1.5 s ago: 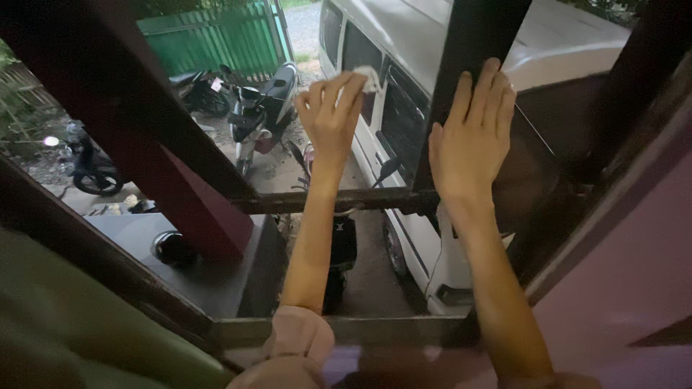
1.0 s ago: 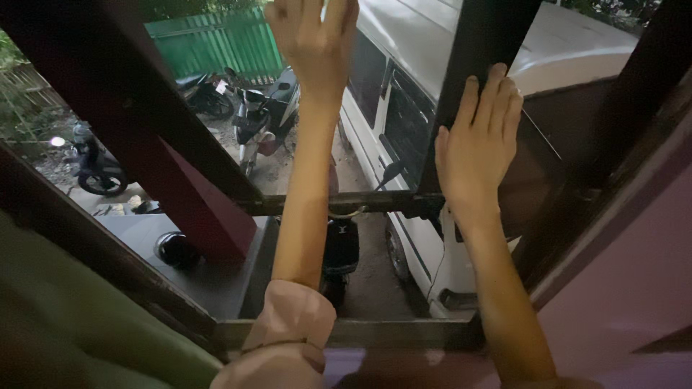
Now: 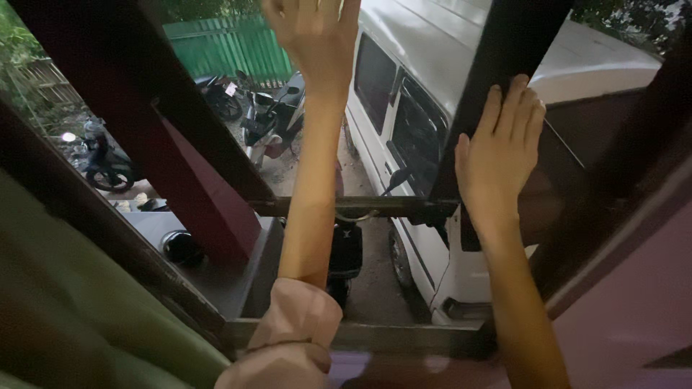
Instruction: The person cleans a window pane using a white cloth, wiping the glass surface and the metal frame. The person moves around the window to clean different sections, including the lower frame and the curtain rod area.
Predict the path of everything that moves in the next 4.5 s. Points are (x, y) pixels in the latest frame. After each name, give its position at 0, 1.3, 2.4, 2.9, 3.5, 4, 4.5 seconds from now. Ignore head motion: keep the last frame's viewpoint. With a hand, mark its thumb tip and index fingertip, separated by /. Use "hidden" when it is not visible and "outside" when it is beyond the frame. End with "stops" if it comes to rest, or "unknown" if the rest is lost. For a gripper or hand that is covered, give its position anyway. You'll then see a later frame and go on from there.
small white cloth: hidden hidden hidden (322, 118) (302, 109) (283, 101) (279, 157)
right hand: (463, 139)/(500, 93) (475, 138)/(506, 94) (360, 112)/(362, 49) (384, 47)/outside (385, 53)/outside (384, 58)/(363, 6) (305, 148)/(286, 110)

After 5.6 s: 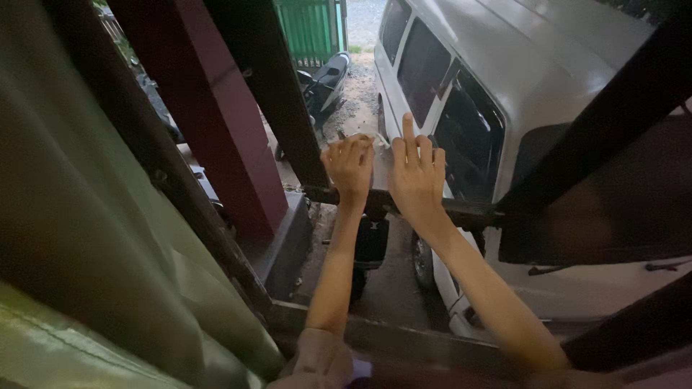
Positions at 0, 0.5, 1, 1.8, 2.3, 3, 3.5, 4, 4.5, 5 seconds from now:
small white cloth: (377, 140) (346, 48) (329, 83) (319, 80) (318, 120) (355, 173) (368, 188) (380, 175) (477, 157) (684, 146)
dark-framed glass window sash: (427, 103) (427, 103) (427, 103) (427, 103) (427, 103) (427, 103) (427, 103) (427, 103) (427, 103) (570, 112)
left hand: (372, 143)/(368, 141) (344, 59)/(336, 51) (330, 94)/(324, 90) (317, 86)/(312, 84) (321, 126)/(316, 126) (353, 181)/(353, 176) (362, 195)/(367, 199) (352, 179)/(337, 168) (432, 182)/(427, 144) (544, 175)/(587, 123)
right hand: (401, 154)/(399, 141) (401, 165)/(397, 144) (397, 159)/(396, 141) (351, 154)/(351, 143) (348, 152)/(350, 141) (379, 181)/(364, 177) (378, 202)/(375, 189) (384, 177)/(389, 170) (484, 156)/(514, 137) outside

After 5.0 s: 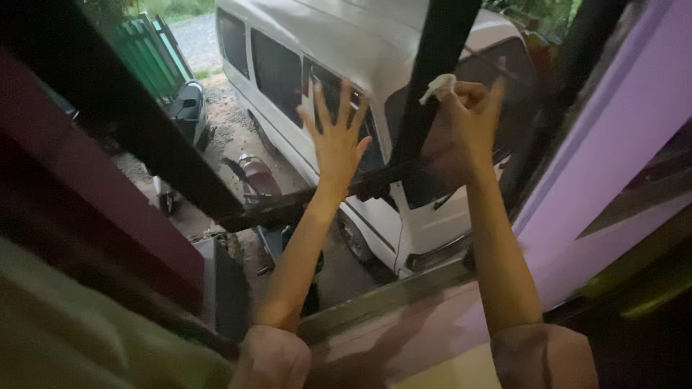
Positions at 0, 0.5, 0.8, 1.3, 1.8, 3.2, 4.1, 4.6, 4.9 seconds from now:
small white cloth: (439, 86) (458, 65) (461, 106) (453, 165) (407, 258) (427, 240) (426, 224) (408, 158) (415, 179)
dark-framed glass window sash: (297, 103) (313, 99) (315, 104) (329, 151) (320, 177) (308, 194) (279, 171) stops
thin metal window stay hook: (497, 68) (506, 61) (502, 107) hidden hidden hidden hidden hidden hidden
left hand: (369, 141)/(369, 92) (365, 130)/(374, 89) (363, 135)/(376, 94) (381, 151)/(396, 111) (401, 235)/(386, 213) (361, 267)/(358, 263) (396, 257)/(386, 240) (375, 182)/(374, 141) (381, 191)/(373, 140)
right hand: (445, 90)/(486, 78) (467, 76)/(495, 44) (468, 116)/(476, 94) (457, 173)/(505, 149) (416, 256)/(417, 242) (431, 245)/(432, 245) (432, 228)/(435, 222) (410, 166)/(415, 163) (414, 184)/(416, 183)

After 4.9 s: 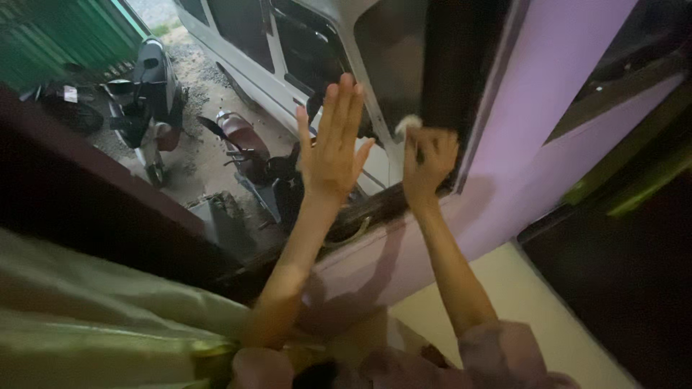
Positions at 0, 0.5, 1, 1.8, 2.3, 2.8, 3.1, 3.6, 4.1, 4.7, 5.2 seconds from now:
small white cloth: (409, 126) (401, 125) (375, 99) (368, 133) (359, 197) (326, 156) (322, 146) (332, 193) (290, 140) (284, 137) (325, 222)
dark-framed glass window sash: (254, 124) (254, 124) (254, 124) (254, 124) (279, 169) (274, 171) (273, 170) (276, 172) (272, 169) (267, 157) (275, 168)
left hand: (375, 144)/(358, 90) (378, 153)/(358, 99) (347, 159)/(318, 124) (342, 165)/(301, 151) (345, 248)/(332, 243) (336, 245)/(331, 245) (335, 245)/(329, 245) (336, 245)/(330, 245) (335, 245)/(330, 246) (336, 246)/(329, 244) (338, 251)/(332, 252)
right hand: (408, 132)/(411, 130) (402, 132)/(403, 132) (387, 117)/(380, 112) (379, 146)/(375, 144) (373, 203)/(360, 202) (338, 160)/(333, 163) (335, 157)/(329, 158) (347, 188)/(335, 190) (306, 145)/(296, 149) (306, 145)/(292, 149) (340, 224)/(328, 224)

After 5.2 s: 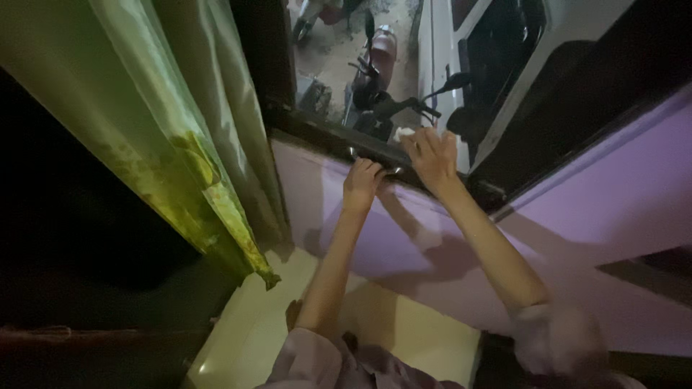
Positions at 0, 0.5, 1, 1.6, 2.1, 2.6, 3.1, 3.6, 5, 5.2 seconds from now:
small white cloth: (404, 134) (405, 121) outside (372, 124) (370, 105) outside (340, 89) (332, 128) outside outside
dark-framed glass window sash: (400, 76) (403, 73) (412, 59) (400, 77) (409, 71) (408, 57) (401, 81) (394, 80) (412, 57) (414, 62)
right hand: (413, 147)/(405, 136) (414, 134)/(405, 124) (450, 10)/outside (380, 135)/(375, 124) (380, 118)/(374, 107) outside (358, 105)/(343, 90) (349, 144)/(344, 138) (312, 8)/outside (324, 43)/(312, 32)

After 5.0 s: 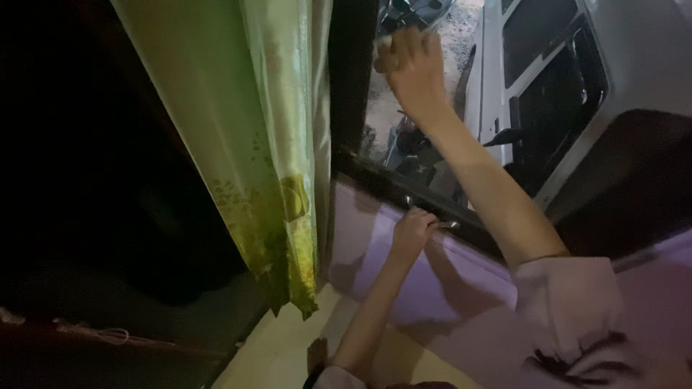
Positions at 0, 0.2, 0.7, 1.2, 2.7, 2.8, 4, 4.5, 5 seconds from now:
small white cloth: (382, 45) (387, 44) (400, 41) (399, 151) (447, 187) (469, 194) outside outside outside
dark-framed glass window sash: (476, 108) (478, 113) (483, 110) (474, 120) (480, 123) (481, 124) (499, 108) (499, 95) (513, 80)
left hand: (436, 224)/(433, 220) (437, 225)/(434, 221) (438, 227)/(434, 222) (444, 223)/(440, 218) (444, 220)/(443, 216) (446, 221)/(445, 214) (453, 215)/(451, 210) stops
right hand: (392, 60)/(387, 48) (398, 91)/(389, 80) (412, 56)/(406, 44) (407, 155)/(401, 144) (459, 200)/(451, 187) (479, 210)/(470, 196) outside outside outside

